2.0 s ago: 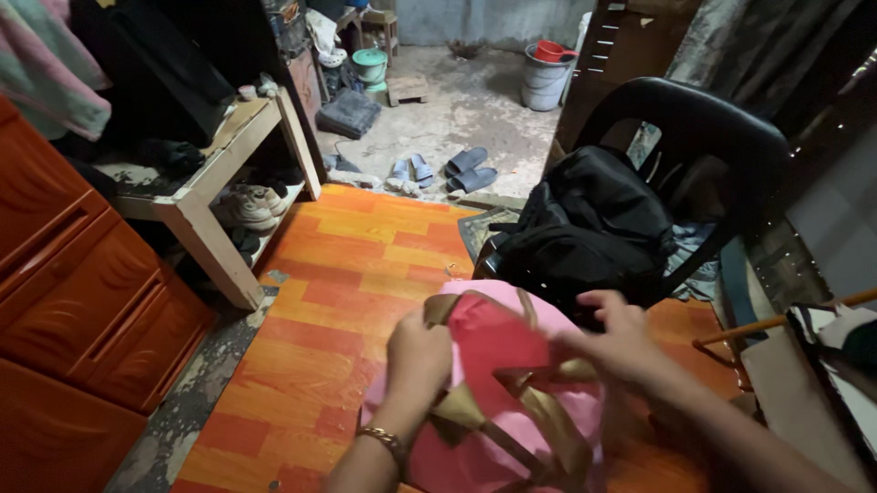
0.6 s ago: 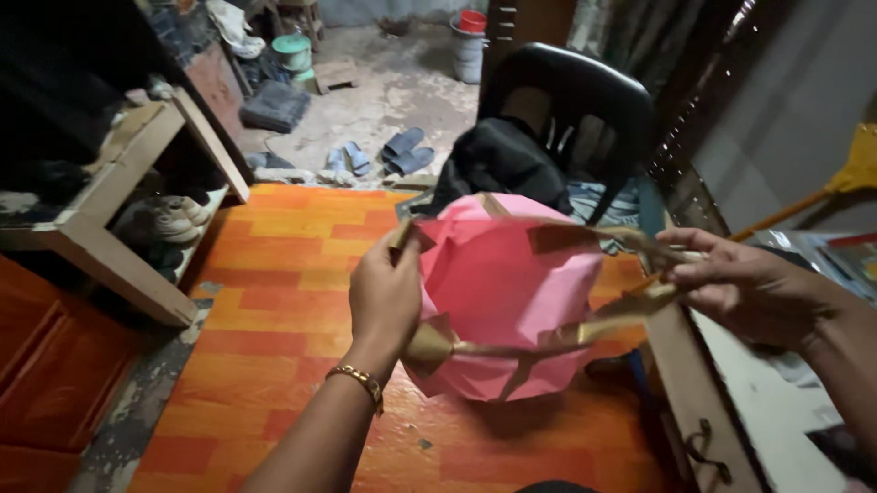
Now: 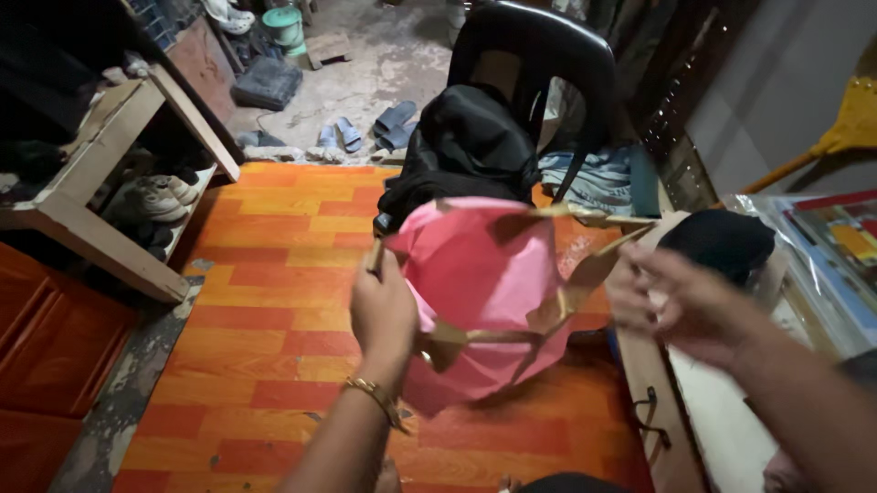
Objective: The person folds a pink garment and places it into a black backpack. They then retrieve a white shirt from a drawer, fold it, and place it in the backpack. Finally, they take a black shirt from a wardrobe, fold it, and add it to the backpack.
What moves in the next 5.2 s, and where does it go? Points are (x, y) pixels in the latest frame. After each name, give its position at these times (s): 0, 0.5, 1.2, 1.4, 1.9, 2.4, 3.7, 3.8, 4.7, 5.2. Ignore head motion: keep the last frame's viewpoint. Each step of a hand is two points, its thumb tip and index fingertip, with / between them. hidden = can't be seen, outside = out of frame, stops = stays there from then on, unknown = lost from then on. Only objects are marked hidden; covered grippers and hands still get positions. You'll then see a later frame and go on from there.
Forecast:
pink tote bag with gold handles: (477, 301) (505, 325) (588, 390) (582, 369) (569, 342) (522, 339) (560, 316) (570, 317) (555, 314) (495, 275)
dark plastic pouch: hidden outside outside outside outside outside (865, 161) (824, 104) hidden hidden
left hand: (388, 250)/(388, 253) (433, 264)/(448, 262) (494, 303)/(491, 294) (454, 292)/(459, 295) (463, 235)/(458, 250) (464, 234)/(455, 243) (513, 270)/(545, 220) (515, 269)/(546, 223) (579, 241)/(598, 214) (450, 236)/(488, 193)
right hand: (625, 247)/(625, 268) (612, 279)/(624, 297) (586, 241)/(565, 256) (658, 206)/(617, 207) (701, 231)/(679, 234) (775, 271)/(775, 283) (805, 302)/(788, 309) (753, 280)/(737, 284) (573, 343)/(563, 305) (568, 262)/(604, 172)

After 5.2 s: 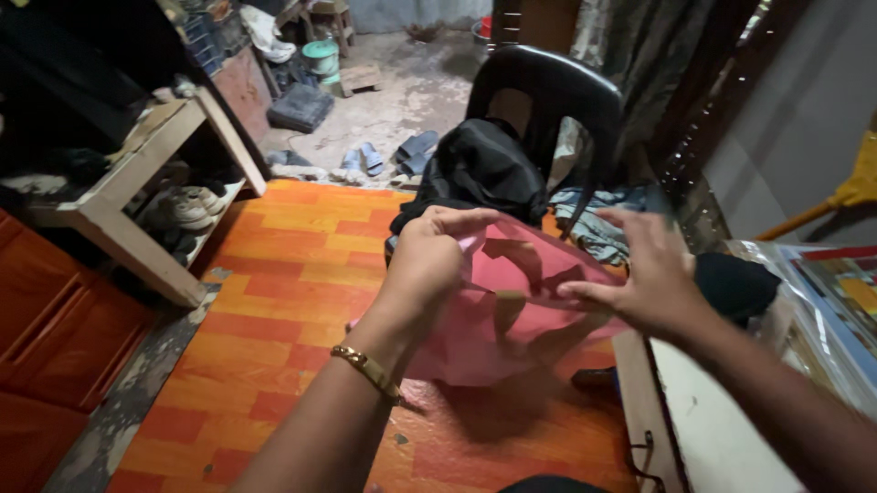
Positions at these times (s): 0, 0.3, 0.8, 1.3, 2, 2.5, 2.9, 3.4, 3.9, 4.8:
pink tote bag with gold handles: (493, 304) (431, 313) (463, 299) (591, 235) (574, 153) (602, 204) (863, 268) outside hidden hidden
left hand: (451, 264)/(491, 225) (428, 240)/(459, 212) (344, 223)/(361, 198) (381, 218)/(401, 206) (492, 172)/(490, 198) (574, 153)/(588, 193) (624, 188)/(620, 216) (710, 223)/(708, 237) (574, 231)/(572, 244) outside
right hand: (569, 297)/(606, 211) (479, 355)/(481, 225) (511, 287)/(499, 294) (601, 219)/(589, 239) (581, 133)/(567, 155) (608, 197)/(618, 203) (841, 281)/(847, 274) outside unknown

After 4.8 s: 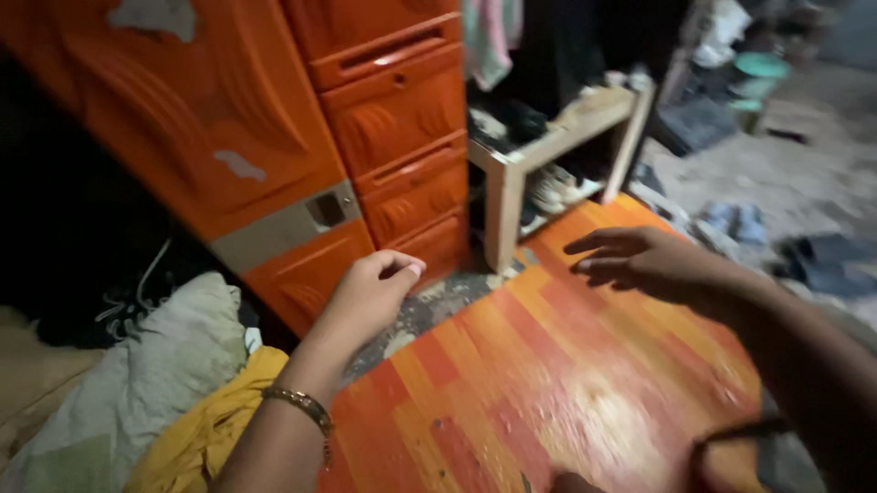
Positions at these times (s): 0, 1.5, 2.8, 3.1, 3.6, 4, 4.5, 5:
orange plastic drawer: (400, 120) (429, 133) (402, 150) stops
white collared shirt: hidden (422, 110) (470, 112) (535, 85) (509, 134) (594, 203) (621, 228) (627, 241)
left hand: (417, 268)/(423, 272) (324, 148)/(307, 146) (430, 97)/(446, 87) (442, 86)/(417, 48) (393, 63)/(421, 63) (476, 111)/(491, 97) (626, 133)/(620, 150) (649, 124)/(657, 137)
right hand: (597, 271)/(572, 255) (420, 175)/(415, 176) (452, 46)/(438, 61) (505, 26)/(488, 32) (586, 107)/(579, 104) (722, 139)/(707, 132) (649, 134)/(622, 141) (721, 136)/(691, 146)

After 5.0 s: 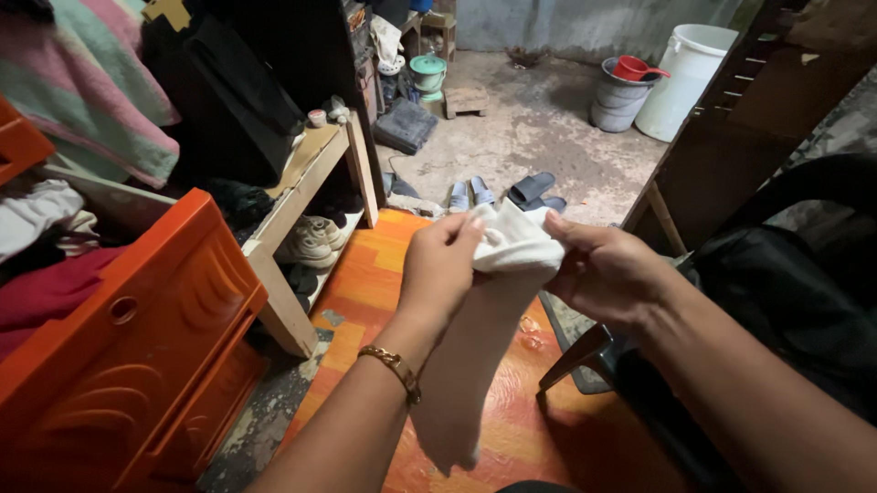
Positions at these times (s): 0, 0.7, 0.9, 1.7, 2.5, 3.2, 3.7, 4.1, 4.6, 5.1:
white collared shirt: (486, 315) (510, 335) (504, 325) (541, 347) (586, 397) (554, 354) (552, 293) (631, 340) (801, 392) (742, 424)
left hand: (473, 221)/(485, 228) (503, 232)/(523, 238) (483, 220)/(505, 227) (532, 321)/(531, 294) (593, 375)/(588, 317) (621, 274)/(619, 290) (530, 218)/(525, 209) (622, 295)/(632, 264) (755, 343)/(756, 355) (848, 318)/(829, 334)
right hand: (552, 216)/(523, 228) (524, 260)/(514, 265) (592, 262)/(590, 264) (557, 262)/(539, 260) (627, 312)/(606, 307) (608, 329)/(605, 315) (691, 251)/(677, 263) (696, 222)/(684, 236) outside (831, 387)/(822, 357)

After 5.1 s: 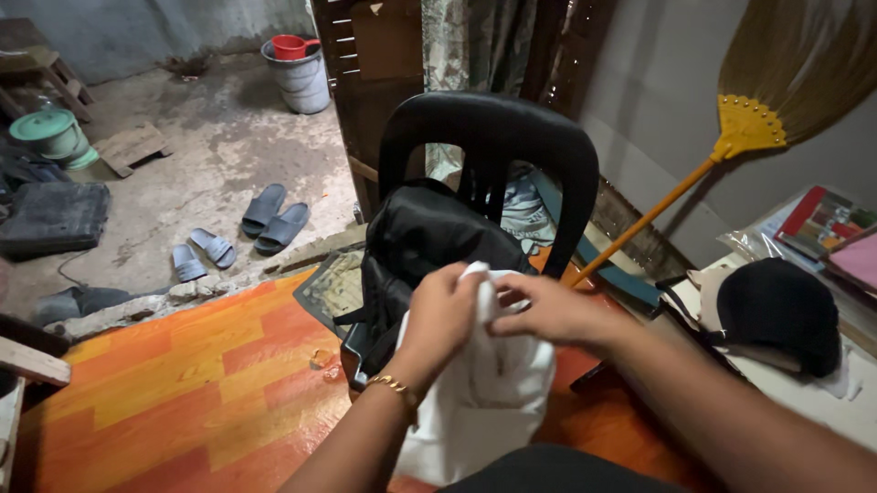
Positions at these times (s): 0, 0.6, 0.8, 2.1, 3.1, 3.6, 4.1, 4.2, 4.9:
white collared shirt: (480, 377) (467, 282) (480, 298) (382, 335) (379, 317) (369, 312) (375, 332) (379, 334) (365, 340)
left hand: (473, 269)/(476, 282) (471, 290)/(454, 262) (435, 278)/(457, 293) (293, 260)/(294, 256) (360, 316)/(385, 293) (341, 254)/(353, 249) (364, 264)/(382, 266) (343, 262)/(357, 256) (392, 277)/(377, 244)
right hand: (499, 323)/(489, 295) (490, 216)/(474, 227) (489, 209)/(461, 230) (473, 270)/(462, 250) (360, 224)/(367, 229) (382, 236)/(377, 245) (416, 241)/(414, 246) (437, 247)/(435, 255) (382, 250)/(378, 247)

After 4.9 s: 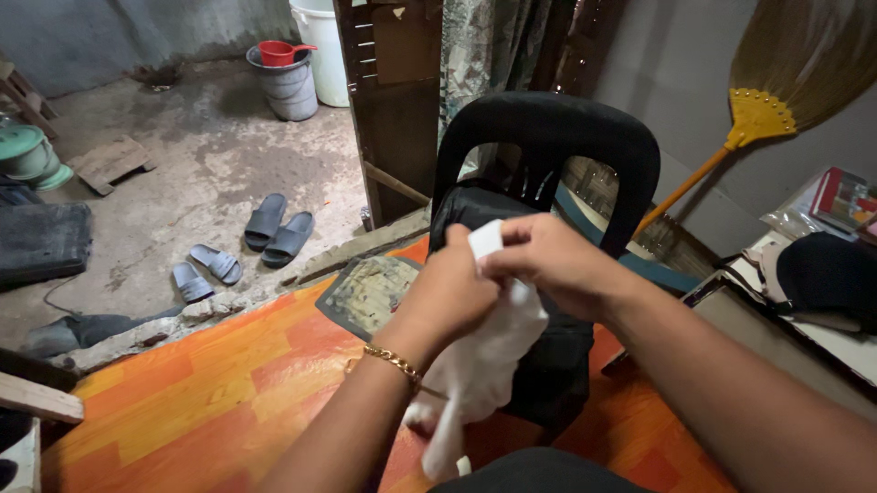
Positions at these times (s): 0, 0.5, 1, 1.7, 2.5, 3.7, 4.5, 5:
white collared shirt: (482, 349) (466, 291) (463, 346) (481, 328) (452, 332) (449, 307) (480, 308) (481, 312)
left hand: (507, 283)/(473, 251) (432, 159)/(452, 169) (476, 266)/(469, 265) (475, 299)/(464, 290) (461, 234)/(476, 249) (372, 213)/(380, 235) (405, 268)/(397, 266) (440, 235)/(446, 263)
right hand: (495, 257)/(484, 254) (541, 282)/(534, 279) (474, 246)/(461, 231) (509, 226)/(504, 214) (486, 267)/(471, 272) (610, 225)/(612, 213) (538, 227)/(515, 223) (573, 226)/(549, 216)

